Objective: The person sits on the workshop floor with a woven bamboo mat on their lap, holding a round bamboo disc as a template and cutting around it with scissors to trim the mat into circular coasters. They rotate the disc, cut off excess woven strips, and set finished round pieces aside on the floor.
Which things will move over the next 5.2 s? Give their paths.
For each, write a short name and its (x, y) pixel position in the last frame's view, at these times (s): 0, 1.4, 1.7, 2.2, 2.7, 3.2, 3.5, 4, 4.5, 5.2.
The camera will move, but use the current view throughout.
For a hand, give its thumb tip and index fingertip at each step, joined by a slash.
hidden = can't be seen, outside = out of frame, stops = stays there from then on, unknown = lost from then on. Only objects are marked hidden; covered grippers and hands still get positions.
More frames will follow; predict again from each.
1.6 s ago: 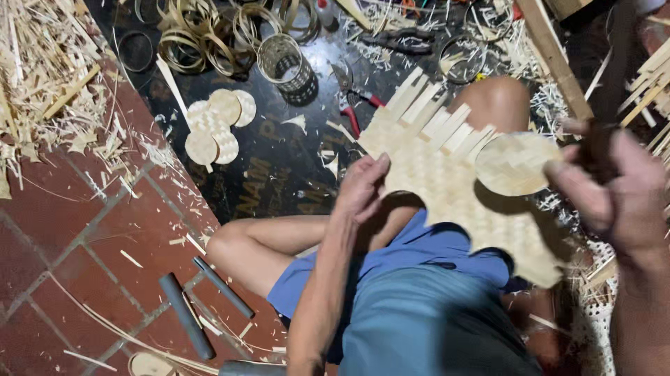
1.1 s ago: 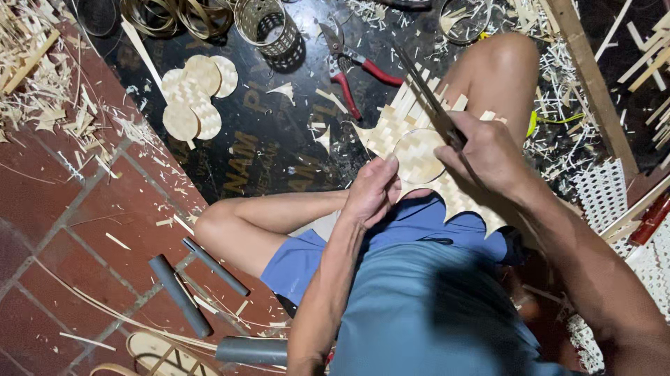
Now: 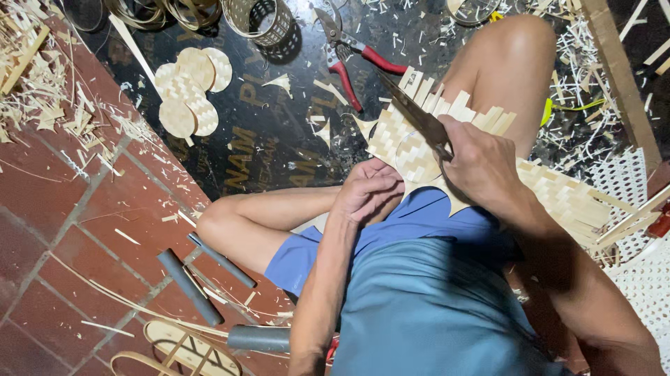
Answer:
large dark scissors: (427, 125) (423, 139) (493, 123) (397, 162) (372, 157) (361, 165) (359, 172) (362, 175) (356, 195) (367, 184)
woven bamboo mat: (492, 162) (504, 172) (444, 148) (377, 37) (410, 35) (415, 75) (408, 88) (405, 108) (351, 100) (374, 135)
round bamboo disc: (419, 159) (418, 164) (407, 156) (318, 126) (320, 140) (309, 159) (303, 168) (302, 174) (288, 172) (311, 194)
left hand: (393, 178)/(397, 168) (421, 163)/(415, 134) (401, 159)/(392, 128) (307, 139)/(298, 122) (310, 153)/(314, 135) (300, 169)/(298, 156) (293, 177)/(290, 162) (293, 181)/(295, 174) (282, 185)/(287, 179) (299, 197)/(299, 181)
right hand: (440, 147)/(437, 119) (441, 165)/(437, 130) (483, 159)/(506, 118) (403, 193)/(389, 157) (371, 201)/(360, 169) (365, 213)/(350, 188) (365, 214)/(349, 195) (369, 219)/(358, 209) (406, 232)/(342, 210) (405, 231)/(371, 214)

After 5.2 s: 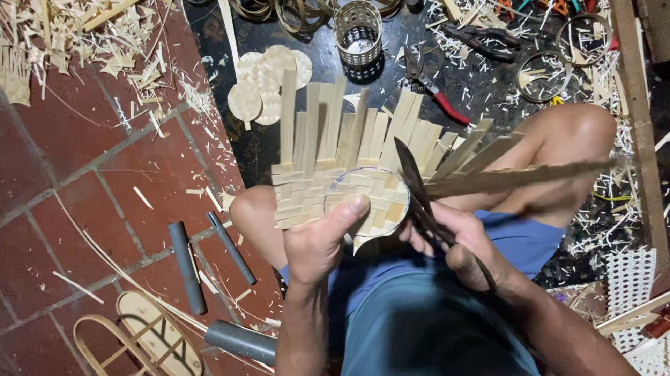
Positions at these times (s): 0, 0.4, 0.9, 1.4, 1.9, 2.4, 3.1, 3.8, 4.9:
large dark scissors: (423, 207) (412, 198) (414, 212) (412, 206) (410, 202) (400, 199) (380, 195) (449, 133) (375, 214)
woven bamboo mat: (429, 167) (390, 167) (366, 191) (354, 192) (355, 190) (349, 188) (299, 167) stops
round bamboo disc: (366, 202) (356, 206) (351, 227) (347, 232) (349, 234) (355, 236) (331, 218) (354, 178) (309, 179)
woven bamboo offcut: hidden hidden hidden hidden hidden hidden (310, 157) (365, 110) (329, 123)
left hand: (356, 201)/(358, 187) (346, 204)/(348, 183) (341, 226)/(344, 190) (339, 233)/(338, 188) (346, 236)/(351, 198) (352, 232)/(358, 192) (320, 219)/(321, 182) (327, 185)/(343, 162) (317, 181)/(310, 172)
right hand: (463, 256)/(409, 239) (438, 241)/(404, 218) (427, 249)/(423, 231) (426, 240)/(410, 216) (427, 240)/(409, 207) (420, 234)/(405, 200) (404, 229)/(367, 212) (386, 172)/(399, 141) (395, 249)/(366, 223)

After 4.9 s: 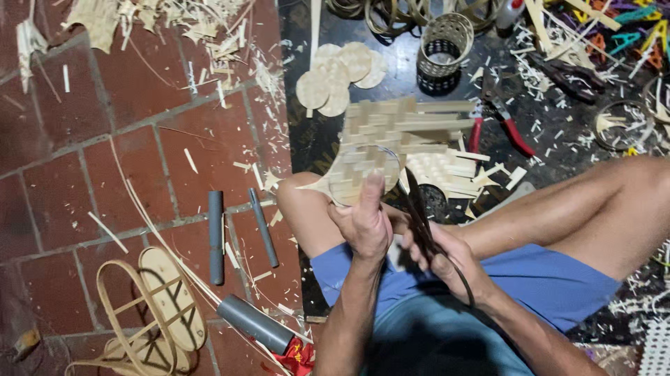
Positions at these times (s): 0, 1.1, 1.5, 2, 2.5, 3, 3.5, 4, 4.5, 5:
large dark scissors: (421, 225) (448, 221) (446, 218) (442, 221) (438, 219) (443, 227) (448, 227) (444, 180) (500, 182) (454, 215)
round bamboo disc: (364, 175) (398, 208) (396, 211) (391, 216) (390, 222) (392, 228) (393, 234) (398, 228) (413, 197) (410, 204)
woven bamboo offcut: (398, 125) (474, 183) (473, 192) (465, 199) (458, 200) (476, 216) (486, 211) (470, 101) stops
left hand: (373, 179)/(366, 169) (407, 215)/(413, 207) (406, 220)/(412, 212) (402, 231)/(413, 219) (396, 236)/(405, 212) (397, 243)/(408, 228) (397, 251)/(409, 232) (395, 243)/(407, 229) (415, 191)/(420, 175) (412, 199)/(416, 187)
right hand: (440, 263)/(406, 233) (458, 268)/(431, 240) (454, 263)/(430, 239) (450, 266)/(428, 232) (458, 264)/(443, 219) (455, 264)/(456, 245) (458, 263)/(444, 237) (421, 230)/(419, 201) (435, 213)/(454, 185) (456, 260)/(434, 204)

